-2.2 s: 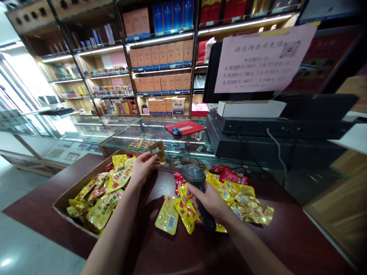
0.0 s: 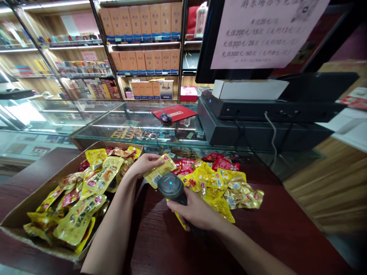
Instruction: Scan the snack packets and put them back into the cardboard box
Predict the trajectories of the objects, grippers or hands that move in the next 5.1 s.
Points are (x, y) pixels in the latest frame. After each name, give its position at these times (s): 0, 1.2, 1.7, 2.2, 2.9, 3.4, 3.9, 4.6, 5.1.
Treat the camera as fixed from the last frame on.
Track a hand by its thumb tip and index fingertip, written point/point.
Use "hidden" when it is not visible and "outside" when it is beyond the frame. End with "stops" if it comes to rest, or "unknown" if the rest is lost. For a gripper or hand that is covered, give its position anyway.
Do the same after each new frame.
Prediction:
black handheld barcode scanner: (177, 197) hidden (190, 192) (208, 189) (208, 180) (191, 187) (182, 194) (181, 194) (191, 190)
pale gold snack packet with barcode: (160, 170) (160, 167) (103, 145) (108, 176) stops
small yellow snack packet: hidden hidden hidden hidden (178, 169) (162, 161) (161, 162) (162, 162) (160, 159)
left hand: (165, 162)/(167, 161) (166, 159)/(167, 158) (100, 144)/(98, 140) (158, 176)/(159, 169) (178, 174)/(176, 175) (163, 167)/(164, 163) (162, 166)/(162, 162) (162, 166)/(163, 161) (161, 164)/(159, 159)

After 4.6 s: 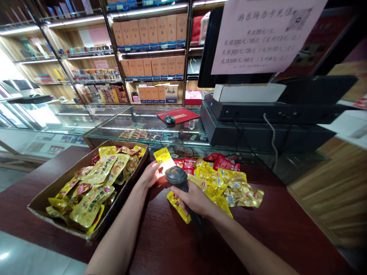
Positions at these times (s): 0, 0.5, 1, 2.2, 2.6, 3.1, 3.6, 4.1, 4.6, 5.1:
black handheld barcode scanner: (181, 189) (190, 183) (194, 182) (195, 181) (188, 186) (182, 189) (181, 190) (182, 189) (188, 187) (200, 180)
small yellow snack packet: (165, 160) (162, 156) (94, 154) hidden hidden hidden hidden hidden hidden hidden
small yellow snack packet: hidden hidden hidden (166, 168) (163, 158) (165, 160) (165, 160) (165, 161) (151, 148) hidden
left hand: (164, 163)/(165, 160) (163, 160)/(162, 156) (101, 146)/(98, 140) (165, 175)/(158, 170) (164, 160)/(162, 159) (164, 161)/(162, 161) (164, 161)/(162, 159) (164, 161)/(161, 160) (149, 150)/(146, 147) unknown
right hand: (172, 188)/(176, 192) (178, 180)/(182, 188) (181, 177)/(184, 185) (183, 178)/(186, 186) (178, 183)/(181, 190) (173, 187)/(177, 193) (172, 189)/(176, 195) (172, 188)/(176, 193) (177, 183)/(181, 191) (187, 173)/(190, 183)

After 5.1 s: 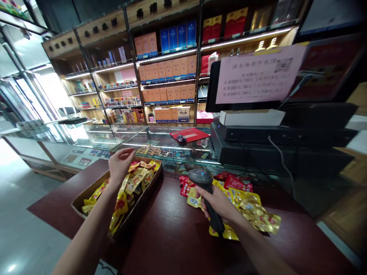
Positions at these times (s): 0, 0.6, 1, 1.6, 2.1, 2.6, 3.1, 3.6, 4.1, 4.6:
black handheld barcode scanner: (206, 193) (213, 187) (211, 188) (191, 203) (189, 206) (189, 205) (195, 199) (196, 198) (207, 193) (210, 188)
small gold snack packet: (194, 198) (203, 198) (195, 191) (178, 178) (179, 179) (179, 178) (176, 173) (130, 154) (123, 168) (123, 168)
red snack packet: (186, 189) (186, 189) (186, 189) (186, 189) (186, 189) (186, 189) (186, 189) (186, 189) (186, 189) (193, 186)
right hand: (195, 186)/(198, 196) (204, 180)/(205, 190) (201, 182)/(203, 191) (184, 202)/(187, 204) (181, 206)/(185, 208) (181, 206)/(185, 209) (186, 197)/(189, 203) (186, 195)/(190, 203) (196, 185)/(199, 194) (200, 183)/(202, 192)

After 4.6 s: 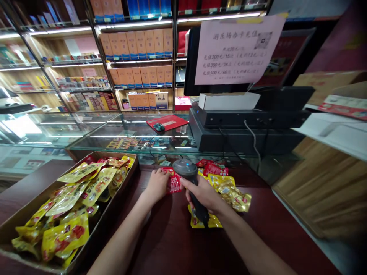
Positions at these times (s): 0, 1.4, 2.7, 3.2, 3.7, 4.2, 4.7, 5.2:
black handheld barcode scanner: (191, 183) (175, 198) (177, 197) (183, 192) (190, 185) (188, 185) (183, 190) (180, 192)
red snack packet: (173, 181) (159, 167) (90, 151) (102, 160) stops
small red snack packet: hidden hidden hidden (161, 176) (171, 175) (167, 175) (159, 163) (161, 166)
left hand: (168, 188)/(172, 177) (164, 165)/(160, 163) (93, 149)/(87, 145) (136, 158)/(132, 155) (167, 176)/(173, 170) (161, 176)/(163, 175) (161, 164)/(161, 164) (164, 166)/(164, 165)
right hand: (180, 179)/(182, 188) (164, 198)/(169, 200) (166, 196)/(171, 202) (171, 189)/(177, 197) (180, 179)/(182, 190) (178, 181)/(182, 190) (173, 188)/(176, 197) (170, 191)/(175, 200)

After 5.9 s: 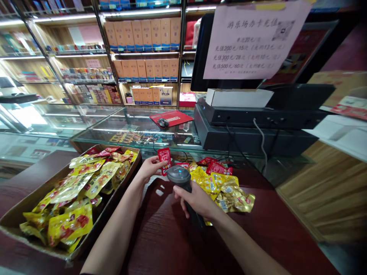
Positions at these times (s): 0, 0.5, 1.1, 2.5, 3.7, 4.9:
black handheld barcode scanner: (184, 188) (187, 191) (213, 176) (193, 184) (197, 185) (229, 173)
small red snack packet: (165, 160) (89, 145) hidden hidden hidden hidden
red snack packet: (182, 166) (182, 166) (182, 166) (174, 173) (154, 157) (95, 166)
left hand: (168, 162)/(167, 161) (108, 146)/(106, 140) (171, 167)/(168, 162) (177, 174)/(174, 167) (156, 162)/(153, 156) (208, 186)/(208, 178)
right hand: (174, 187)/(178, 195) (175, 187)/(179, 196) (203, 167)/(204, 177) (183, 179)/(186, 189) (185, 179)/(187, 189) (218, 166)/(217, 174)

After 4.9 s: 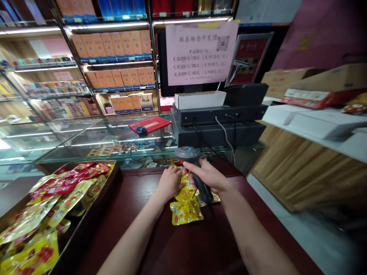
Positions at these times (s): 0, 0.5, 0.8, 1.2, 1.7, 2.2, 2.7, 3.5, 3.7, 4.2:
black handheld barcode scanner: (194, 168) (184, 175) (179, 177) (179, 178) (179, 177) (176, 182) (176, 184) (178, 178) (176, 180) (167, 188)
yellow snack packet: (182, 177) (175, 177) (170, 176) (164, 176) (164, 174) (124, 161) (105, 169) (67, 186) stops
small yellow snack packet: hidden (157, 190) (157, 190) (157, 190) (157, 190) (157, 190) (157, 190) (158, 186) (154, 182) (148, 167)
right hand: (183, 164)/(185, 171) (173, 170)/(177, 176) (168, 173)/(172, 179) (168, 173)/(173, 180) (169, 172)/(174, 181) (164, 175)/(168, 181) (163, 176)/(167, 183) (167, 174)/(170, 182) (165, 177)/(169, 184) (156, 187)/(161, 191)

